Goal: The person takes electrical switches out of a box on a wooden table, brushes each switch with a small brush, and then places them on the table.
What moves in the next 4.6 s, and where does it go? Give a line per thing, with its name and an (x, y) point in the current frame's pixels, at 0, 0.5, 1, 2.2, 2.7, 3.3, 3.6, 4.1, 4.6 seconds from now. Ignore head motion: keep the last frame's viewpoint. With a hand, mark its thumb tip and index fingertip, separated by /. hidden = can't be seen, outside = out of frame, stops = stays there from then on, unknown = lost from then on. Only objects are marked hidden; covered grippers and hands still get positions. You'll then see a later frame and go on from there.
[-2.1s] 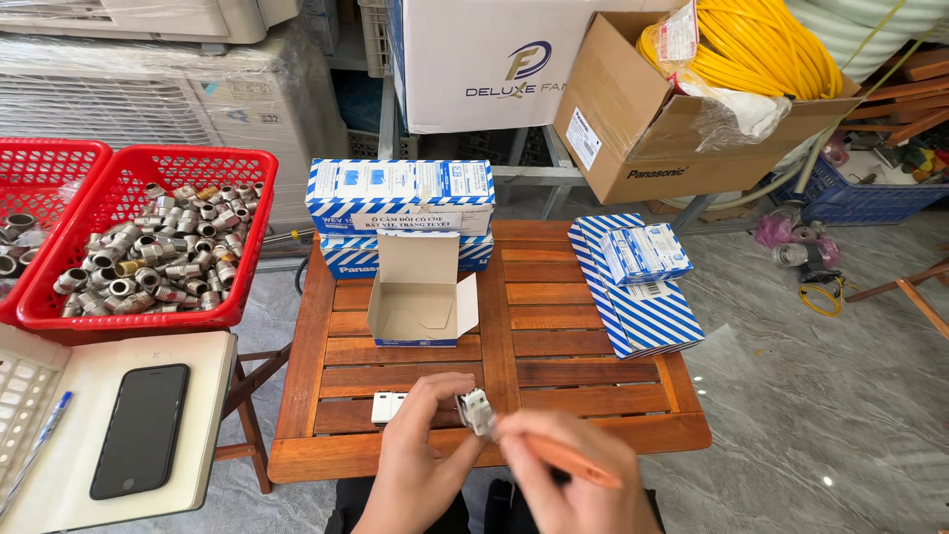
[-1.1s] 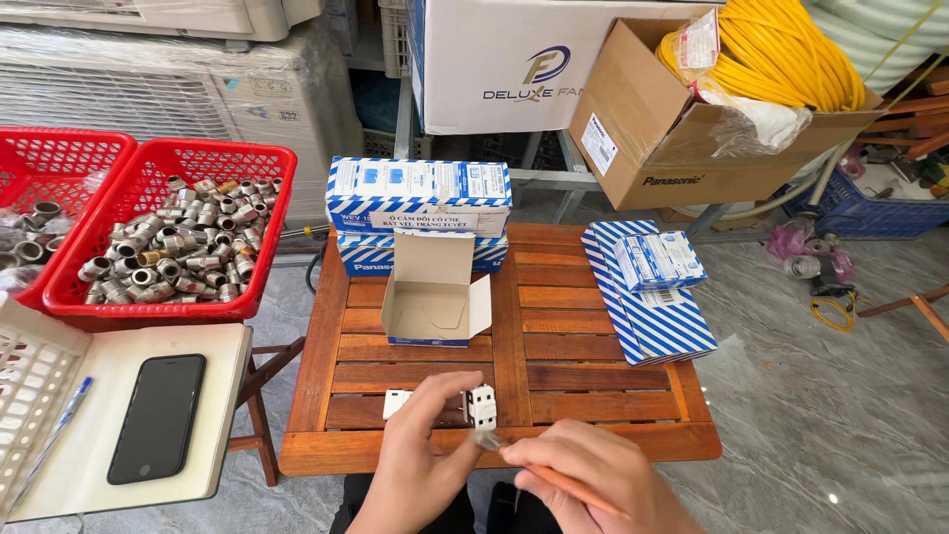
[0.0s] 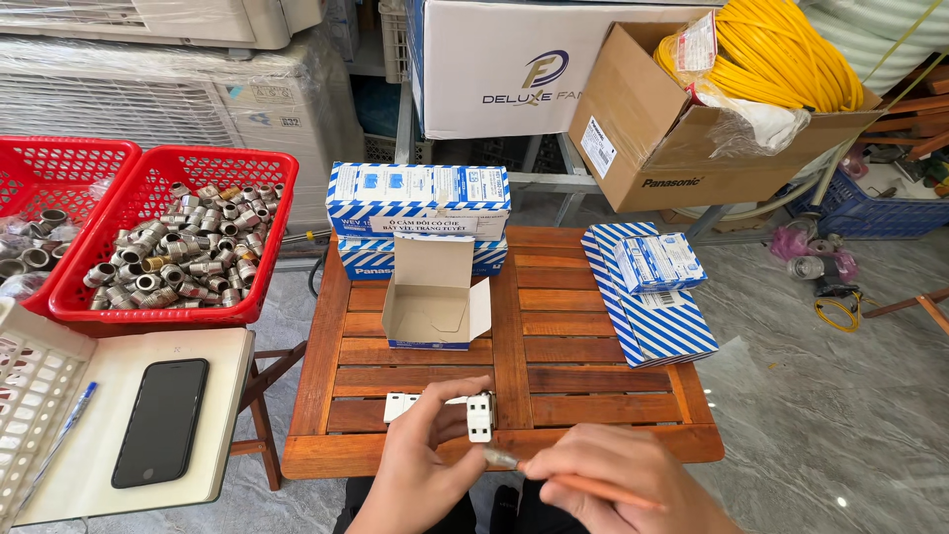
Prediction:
small brush with orange handle: (572, 481) (574, 456) (563, 473) (563, 471) (582, 447) (598, 479) (621, 440) (615, 426) (588, 440)
white and black electrical switch: (480, 417) (489, 419) (491, 414) (493, 415) (492, 417) (478, 412) (490, 412) (502, 404) (502, 403)
left hand: (481, 444)/(484, 389) (501, 441)/(484, 412) (501, 437)/(486, 403) (502, 440)/(498, 389) (502, 438)/(495, 389) (485, 435)/(477, 392) (508, 439)/(485, 388) (501, 423)/(504, 371) (491, 428)/(501, 372)
right hand: (543, 484)/(529, 466) (531, 438)/(519, 426) (520, 454)/(510, 446) (530, 464)/(517, 446) (553, 437)/(535, 415) (567, 487)/(553, 467) (593, 434)/(580, 422) (583, 407)/(573, 400) (554, 421)/(546, 408)

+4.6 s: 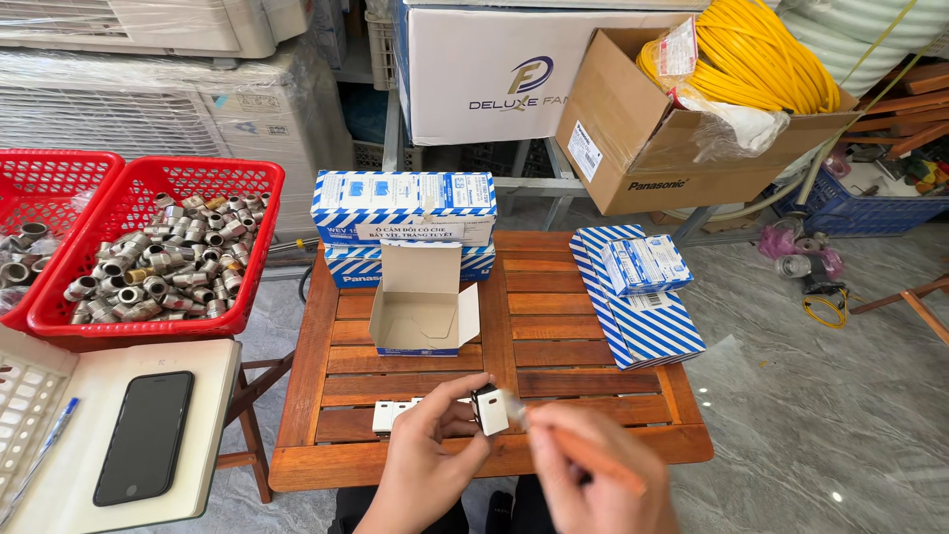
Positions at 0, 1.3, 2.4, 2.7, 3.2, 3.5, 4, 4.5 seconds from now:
small brush with orange handle: (574, 445) (549, 490) (609, 450) (606, 451) (602, 460) (597, 464) (549, 473) (589, 427)
white and black electrical switch: (491, 409) (478, 413) (472, 415) (464, 419) (451, 420) (447, 418) (466, 422) (464, 428)
left hand: (480, 434)/(489, 378) (460, 437)/(477, 375) (488, 440)/(476, 381) (487, 447)/(464, 401) (475, 438)/(468, 422) (470, 427)/(457, 419) (451, 400)/(458, 424) (444, 397)/(462, 424)
right hand: (540, 427)/(532, 413) (523, 479)/(508, 473) (579, 443)/(567, 431) (579, 444)/(565, 434) (574, 456)/(560, 442) (568, 459)/(555, 447) (511, 463)/(502, 448) (556, 421)/(543, 406)

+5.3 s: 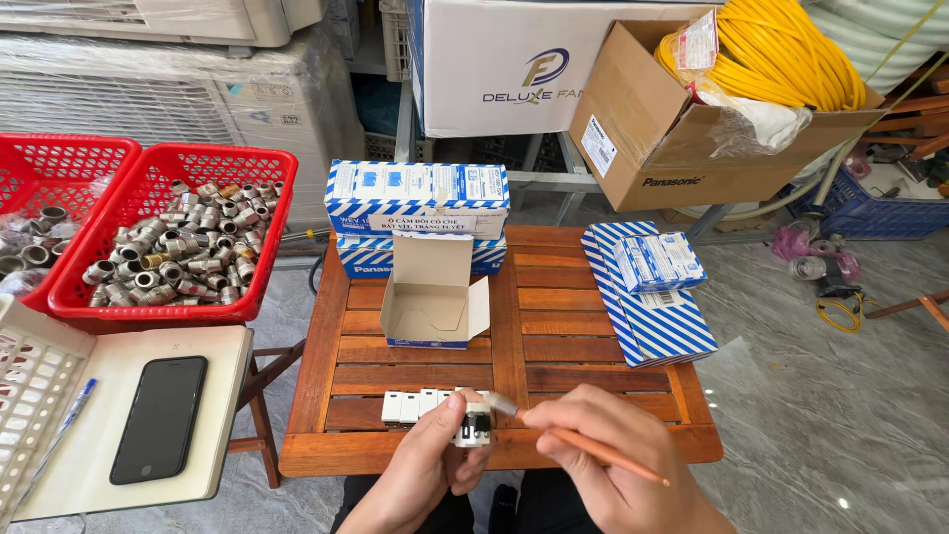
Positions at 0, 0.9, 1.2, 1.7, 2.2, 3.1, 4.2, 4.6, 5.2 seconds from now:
small brush with orange handle: (578, 439) (599, 429) (612, 430) (614, 437) (616, 438) (563, 467) (596, 470) (625, 452) (600, 388)
white and black electrical switch: (473, 424) (470, 414) (474, 407) (474, 397) (475, 397) (480, 391) (494, 413) (505, 430) (429, 298)
left hand: (460, 390)/(496, 412) (460, 410)/(474, 380) (465, 403)/(482, 375) (465, 396)/(470, 352) (457, 389)/(449, 400) (467, 390)/(483, 363) (501, 417)/(485, 369) (511, 437)/(526, 404) (432, 309)/(425, 285)
right hand: (543, 438)/(527, 415) (569, 430)/(555, 413) (585, 429)/(570, 414) (586, 438)/(570, 420) (593, 439)/(577, 422) (526, 457)/(520, 447) (565, 476)/(554, 464) (602, 455)/(586, 445) (593, 384)/(579, 380)

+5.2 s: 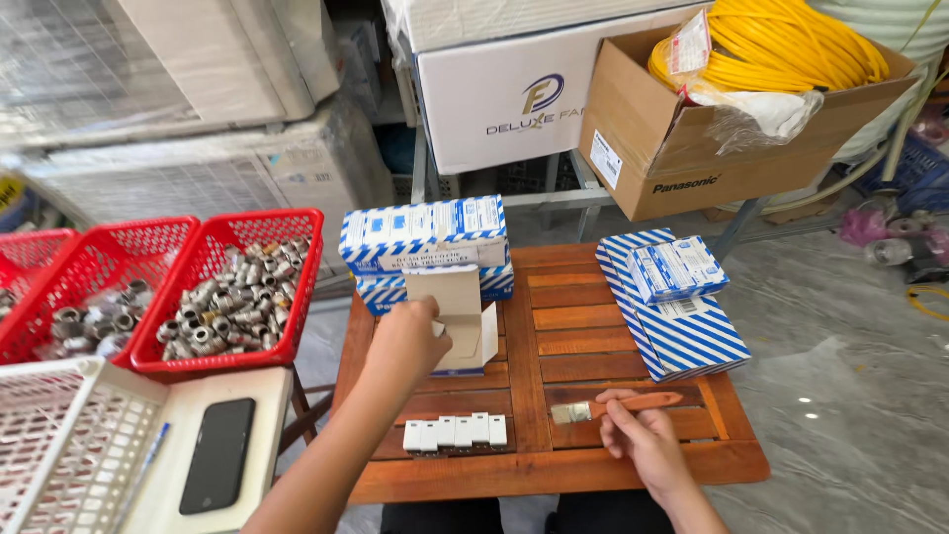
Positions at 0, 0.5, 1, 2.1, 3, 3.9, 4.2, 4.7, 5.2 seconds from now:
small brush with orange handle: (615, 405) (624, 412) (621, 413) (626, 415) (629, 402) (622, 405) (625, 405) (595, 439) (584, 469)
white and black electrical switch: (436, 328) hidden hidden (408, 322) stops
white and black electrical switch: (412, 436) (412, 436) (412, 436) (412, 436) (412, 436) (412, 436) (393, 440) (455, 460) (488, 451)
left hand: (439, 338)/(432, 316) (418, 329)/(422, 320) (433, 328)/(391, 282) (398, 341)/(384, 298) (405, 345)/(395, 332) (416, 466)/(407, 405) (399, 453)/(387, 422) (474, 471)/(455, 434) (495, 452)/(492, 411)
right hand: (607, 401)/(594, 398) (617, 408)/(603, 408) (614, 410)/(601, 407) (617, 410)/(607, 407) (621, 397)/(611, 393) (617, 399)/(602, 395) (619, 398)/(605, 394) (597, 429)/(575, 427) (561, 453)/(553, 443)

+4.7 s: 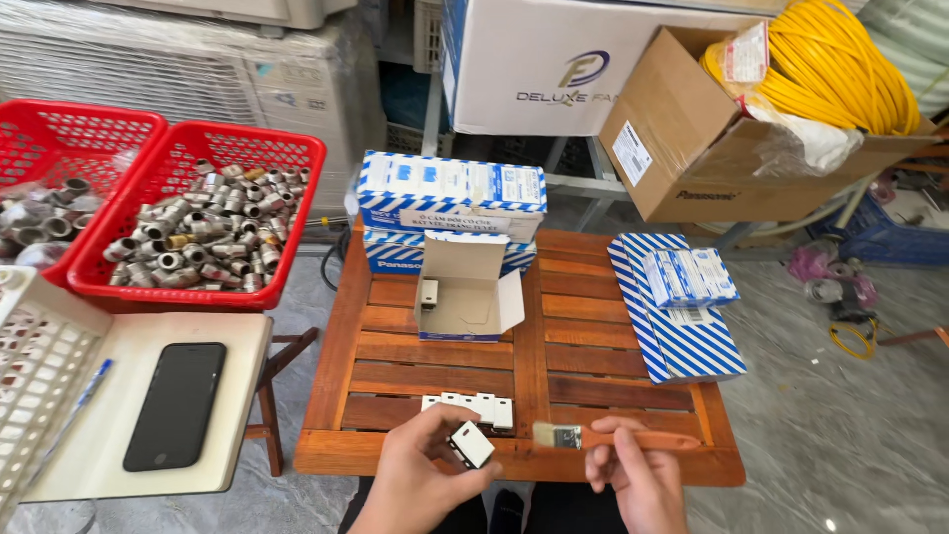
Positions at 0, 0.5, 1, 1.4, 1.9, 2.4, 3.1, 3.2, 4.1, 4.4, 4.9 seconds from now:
small brush with orange handle: (614, 439) (638, 477) (655, 490) (654, 483) (638, 495) (635, 501) (657, 486) (638, 503) (609, 527) (638, 524) (628, 516)
white and black electrical switch: (470, 445) (514, 441) (536, 453) (534, 448) (538, 455) (541, 460) (545, 464) (545, 464) (527, 446) (535, 449) (537, 454)
left hand: (499, 461)/(481, 420) (534, 447)/(530, 402) (554, 476)/(548, 421) (550, 471)/(547, 415) (549, 478)/(555, 422) (558, 487)/(555, 425) (564, 486)/(560, 436) (564, 483)/(558, 437) (555, 464)/(540, 420) (558, 484)/(543, 420) (558, 487)/(546, 429)
right hand: (618, 429)/(592, 424) (615, 458)/(602, 446) (628, 467)/(616, 460) (616, 465)/(610, 450) (604, 486)/(595, 466) (604, 501)/(596, 478) (627, 463)/(616, 465) (600, 476)/(587, 470) (582, 507)/(567, 505) (603, 525)/(596, 504) (593, 505)/(584, 482)

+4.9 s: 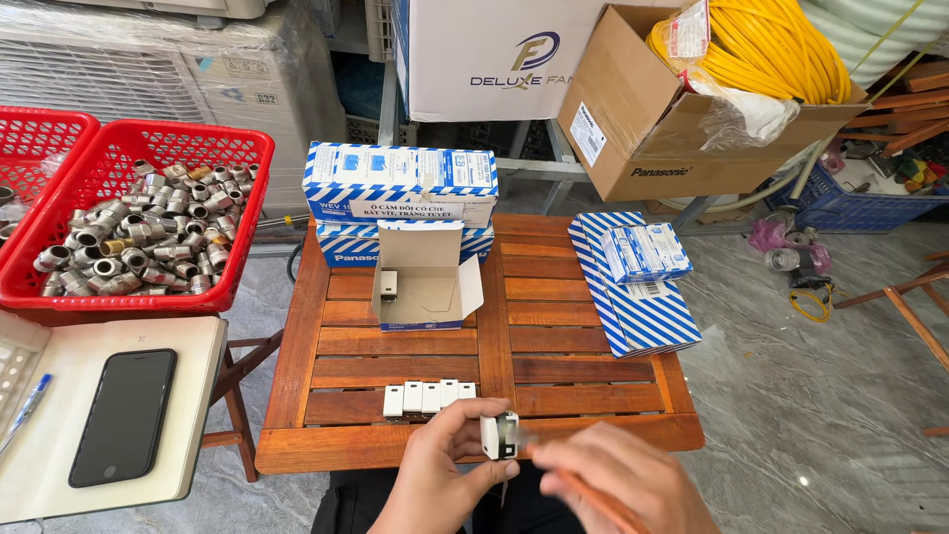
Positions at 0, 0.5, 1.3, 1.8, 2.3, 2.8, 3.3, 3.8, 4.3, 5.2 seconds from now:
small brush with orange handle: (575, 484) (585, 495) (580, 465) (609, 451) (591, 479) (579, 498) (603, 462) (591, 472) (597, 461) (567, 506)
left hand: (518, 464)/(505, 409) (519, 464)/(508, 401) (518, 451)/(505, 402) (507, 455)/(491, 408) (512, 465)/(508, 421) (506, 450)/(509, 394) (509, 451)/(510, 398) (507, 449)/(506, 399) (509, 445)/(503, 393) (504, 459)/(509, 407)
right hand: (542, 477)/(534, 455) (550, 497)/(541, 474) (545, 446)/(538, 440) (576, 440)/(568, 431) (556, 471)/(551, 457) (550, 501)/(546, 484) (573, 451)/(562, 444) (548, 451)/(540, 448) (567, 440)/(558, 441) (538, 508)/(539, 493)

